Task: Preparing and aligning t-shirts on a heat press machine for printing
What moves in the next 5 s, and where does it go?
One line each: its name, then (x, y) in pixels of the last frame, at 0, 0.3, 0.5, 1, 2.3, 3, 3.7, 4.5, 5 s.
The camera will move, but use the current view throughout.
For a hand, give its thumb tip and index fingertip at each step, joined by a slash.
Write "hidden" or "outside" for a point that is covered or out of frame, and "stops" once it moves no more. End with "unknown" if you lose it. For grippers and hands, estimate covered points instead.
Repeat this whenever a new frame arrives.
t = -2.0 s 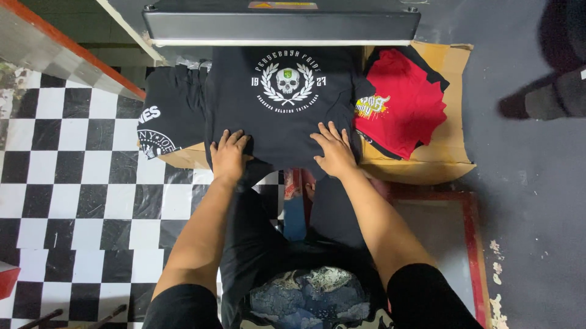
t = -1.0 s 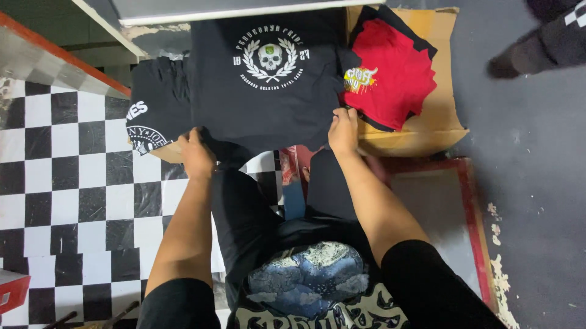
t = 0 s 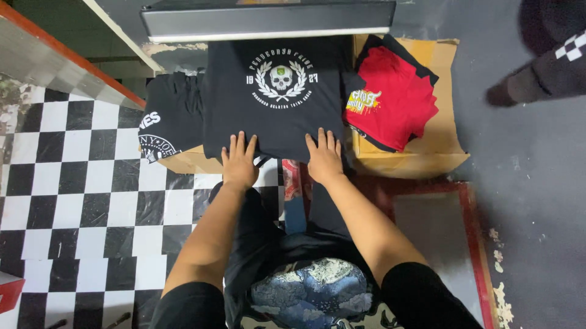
black t-shirt with skull and laurel print: (277, 98) (277, 101) (278, 103) (280, 101) (196, 120) stops
heat press upper plate with lever handle: (268, 11) (268, 11) (268, 11) (268, 11) (248, 18) (275, 50) (278, 61) (270, 71) (278, 89)
left hand: (254, 168)/(253, 137) (253, 165)/(256, 137) (253, 165)/(255, 138) (255, 160)/(257, 138) (222, 53)/(203, 35) outside outside (264, 152)/(260, 145) (275, 159)/(270, 155)
right hand: (313, 162)/(309, 135) (312, 155)/(309, 133) (311, 157)/(307, 132) (314, 155)/(309, 132) (245, 30)/(243, 17) outside outside (281, 153)/(279, 141) (287, 160)/(288, 154)

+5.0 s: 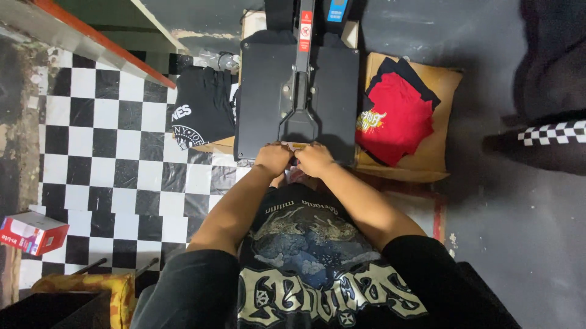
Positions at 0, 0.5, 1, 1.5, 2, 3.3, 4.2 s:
heat press upper plate with lever handle: (299, 98) (299, 98) (299, 99) (299, 97) (313, 100) (312, 74) (313, 72)
left hand: (289, 162)/(285, 158) (285, 155)/(287, 155) (284, 155)/(285, 156) (291, 166)/(285, 154) (305, 105)/(307, 87) outside outside
right hand: (300, 165)/(302, 159) (302, 164)/(300, 151) (300, 163)/(300, 151) (305, 166)/(302, 156) (333, 110)/(331, 85) outside outside

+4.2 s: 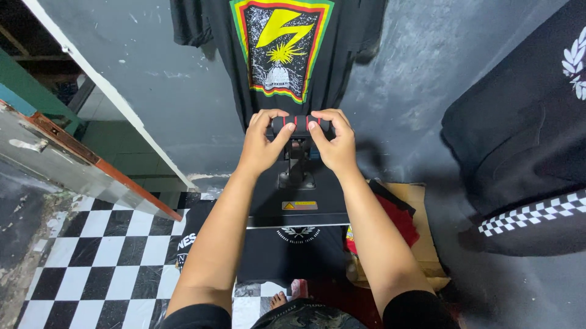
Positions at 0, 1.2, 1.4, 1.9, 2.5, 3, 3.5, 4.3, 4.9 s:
heat press upper plate with lever handle: (298, 187) (296, 202) (294, 199) (294, 207) (291, 205) (293, 204) (291, 205) (294, 198) (295, 177)
left hand: (292, 127)/(286, 117) (286, 255)/(284, 245) (284, 263)/(284, 254) (286, 265)/(282, 252) (282, 265)/(278, 253) (284, 264)/(279, 251) (282, 253)/(280, 249) (287, 237)/(289, 228) (289, 122)/(286, 111)
right hand: (310, 123)/(312, 115) (306, 255)/(301, 245) (302, 263)/(299, 252) (298, 264)/(296, 256) (295, 264)/(292, 256) (298, 264)/(295, 257) (297, 263)/(294, 253) (309, 244)/(308, 230) (314, 123)/(317, 111)

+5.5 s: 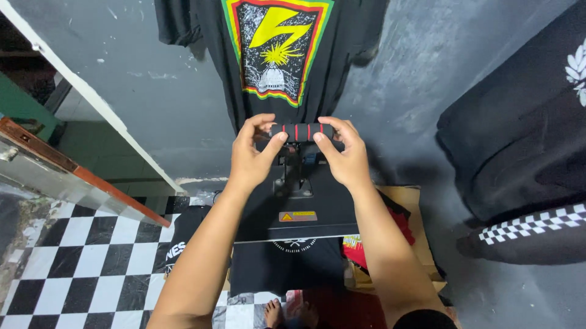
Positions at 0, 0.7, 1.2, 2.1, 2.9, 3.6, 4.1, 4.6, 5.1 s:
black t-shirt with skull and laurel print: (289, 260) (289, 260) (289, 260) (291, 209) (301, 217) (296, 215) (299, 205) (309, 196) (307, 188)
heat press upper plate with lever handle: (295, 196) (320, 130) stops
left hand: (285, 135)/(274, 118) (276, 94)/(264, 101) (257, 234)/(258, 232) (219, 253)/(216, 254) (230, 237)/(231, 241) (236, 242)/(235, 245) (243, 231)/(242, 235) (268, 220)/(261, 222) (263, 209)/(258, 210)
right hand: (314, 135)/(318, 120) (325, 105)/(331, 90) (313, 221)/(312, 218) (330, 256)/(343, 253) (336, 248)/(338, 244) (324, 241)/(323, 239) (324, 235)/(325, 231) (313, 226)/(320, 223) (315, 214)/(317, 212)

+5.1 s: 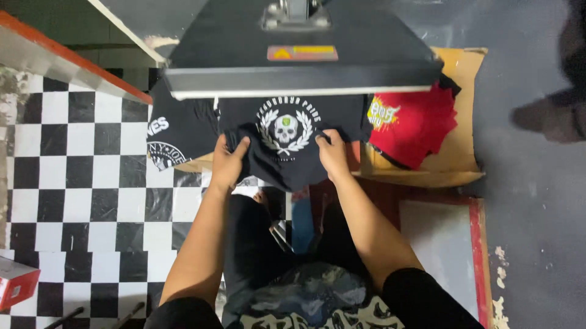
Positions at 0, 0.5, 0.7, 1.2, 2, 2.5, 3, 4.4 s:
black t-shirt with skull and laurel print: (287, 140) (288, 123) (292, 123) (287, 142) (287, 128) (289, 134) (287, 131) (284, 136)
left hand: (248, 137)/(242, 137) (247, 140)/(243, 140) (245, 137)/(242, 141) (253, 141)/(248, 144) (236, 143)/(233, 146) (236, 146)/(233, 151) (237, 151)/(232, 154) (239, 132)/(236, 136)
right hand: (317, 137)/(321, 132) (325, 134)/(329, 131) (319, 138)/(329, 135) (324, 148)/(335, 146) (328, 144)/(337, 145) (323, 148)/(332, 146) (321, 149)/(330, 147) (316, 133)/(333, 126)

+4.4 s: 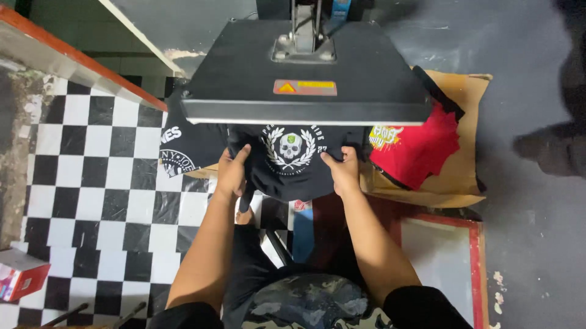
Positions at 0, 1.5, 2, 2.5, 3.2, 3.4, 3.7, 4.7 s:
black t-shirt with skull and laurel print: (291, 154) (292, 151) (292, 139) (292, 155) (286, 149) (282, 152) (280, 158) (275, 173)
left hand: (249, 147)/(246, 151) (244, 149)/(240, 154) (237, 149)/(230, 152) (235, 168)/(232, 167) (231, 162)/(228, 162) (234, 159)/(229, 164) (235, 168)/(230, 170) (231, 179)/(210, 162)
right hand: (322, 153)/(338, 148) (317, 157)/(332, 151) (326, 151)/(342, 147) (339, 165)/(346, 158) (322, 171)/(331, 167) (324, 179)/(330, 174) (310, 179)/(318, 171) (295, 167)/(289, 153)

